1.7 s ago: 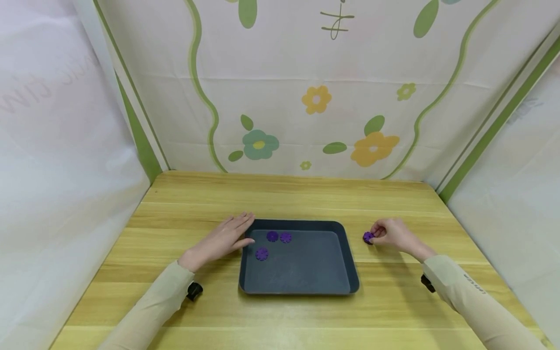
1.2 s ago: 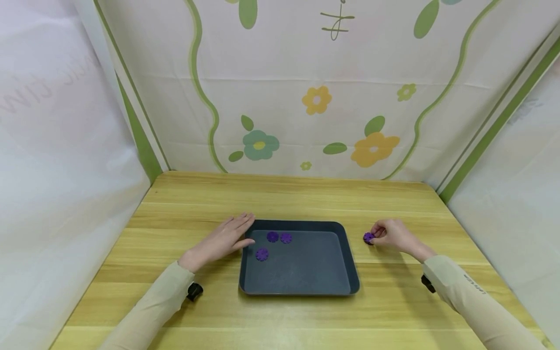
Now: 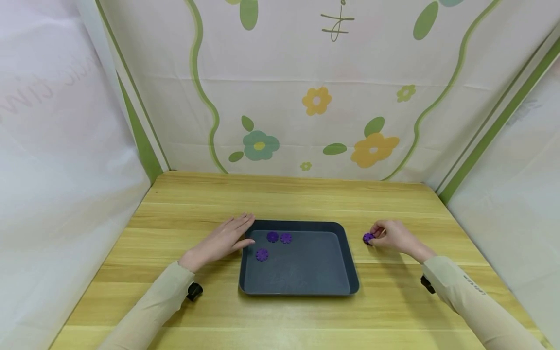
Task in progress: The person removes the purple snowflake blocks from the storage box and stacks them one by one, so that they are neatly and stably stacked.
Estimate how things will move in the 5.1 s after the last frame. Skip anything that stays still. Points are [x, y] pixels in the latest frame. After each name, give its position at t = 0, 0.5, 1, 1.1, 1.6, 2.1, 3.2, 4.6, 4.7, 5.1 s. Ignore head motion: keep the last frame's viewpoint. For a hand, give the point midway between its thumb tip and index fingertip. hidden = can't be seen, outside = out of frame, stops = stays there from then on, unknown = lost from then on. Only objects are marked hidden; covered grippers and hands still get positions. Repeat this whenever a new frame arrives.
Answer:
right hand: [372, 242] [373, 240] [365, 234] [362, 233] [336, 233] [312, 236] [288, 241] stops

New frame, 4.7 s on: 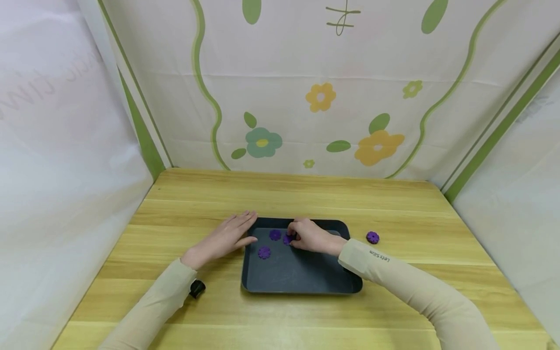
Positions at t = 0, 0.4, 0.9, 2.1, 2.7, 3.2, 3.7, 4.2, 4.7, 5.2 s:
purple snowflake block: [288, 239] [288, 240] [289, 241] [311, 232] [328, 229] [342, 226] [356, 227] [364, 228] [371, 232] [372, 234]
right hand: [289, 242] [289, 242] [289, 244] [313, 236] [331, 232] [347, 229] [359, 230] [368, 232] [375, 236] [378, 238]

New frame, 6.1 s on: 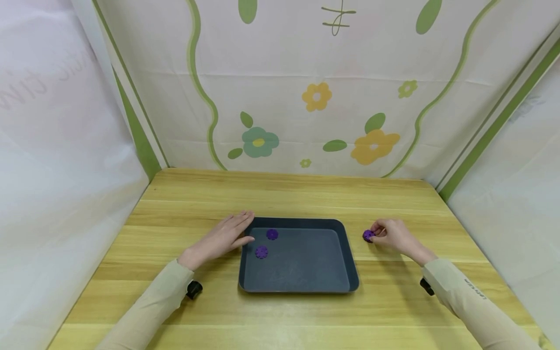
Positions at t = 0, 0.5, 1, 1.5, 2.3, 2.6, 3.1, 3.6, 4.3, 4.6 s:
right hand: [373, 238] [373, 238] [375, 233] [365, 228] [330, 227] [317, 229] [298, 233] [286, 235] [274, 239] [273, 238]

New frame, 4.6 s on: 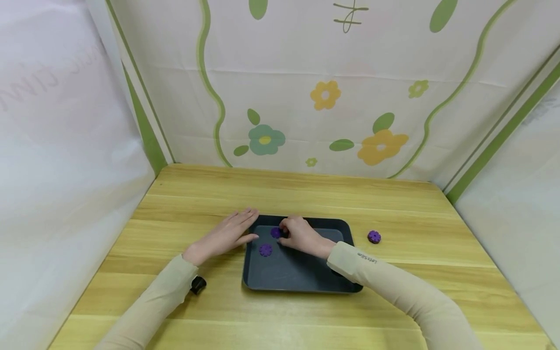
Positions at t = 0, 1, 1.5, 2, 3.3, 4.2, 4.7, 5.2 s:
dark purple snowflake block: [276, 232] [277, 234] [279, 237] [279, 240] [297, 235] [333, 224] [351, 224] [367, 227]
right hand: [278, 237] [277, 236] [280, 241] [281, 242] [300, 237] [338, 228] [356, 227] [373, 232]

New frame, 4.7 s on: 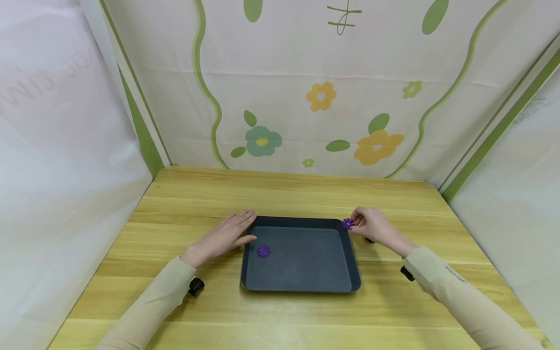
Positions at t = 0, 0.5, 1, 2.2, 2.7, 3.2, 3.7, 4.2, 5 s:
dark purple snowflake block: [347, 224] [364, 227] [370, 232] stops
right hand: [353, 227] [369, 231] [377, 236] [378, 238] [378, 240] [378, 240] [374, 233] [357, 230] [312, 237]

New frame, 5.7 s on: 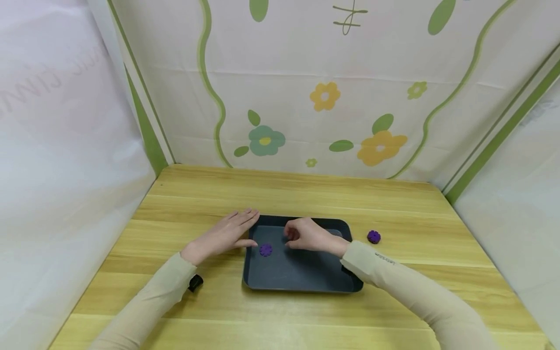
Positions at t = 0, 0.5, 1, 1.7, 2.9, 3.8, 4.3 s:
right hand: [286, 244] [271, 249] [266, 250] [266, 252] [274, 250] stops

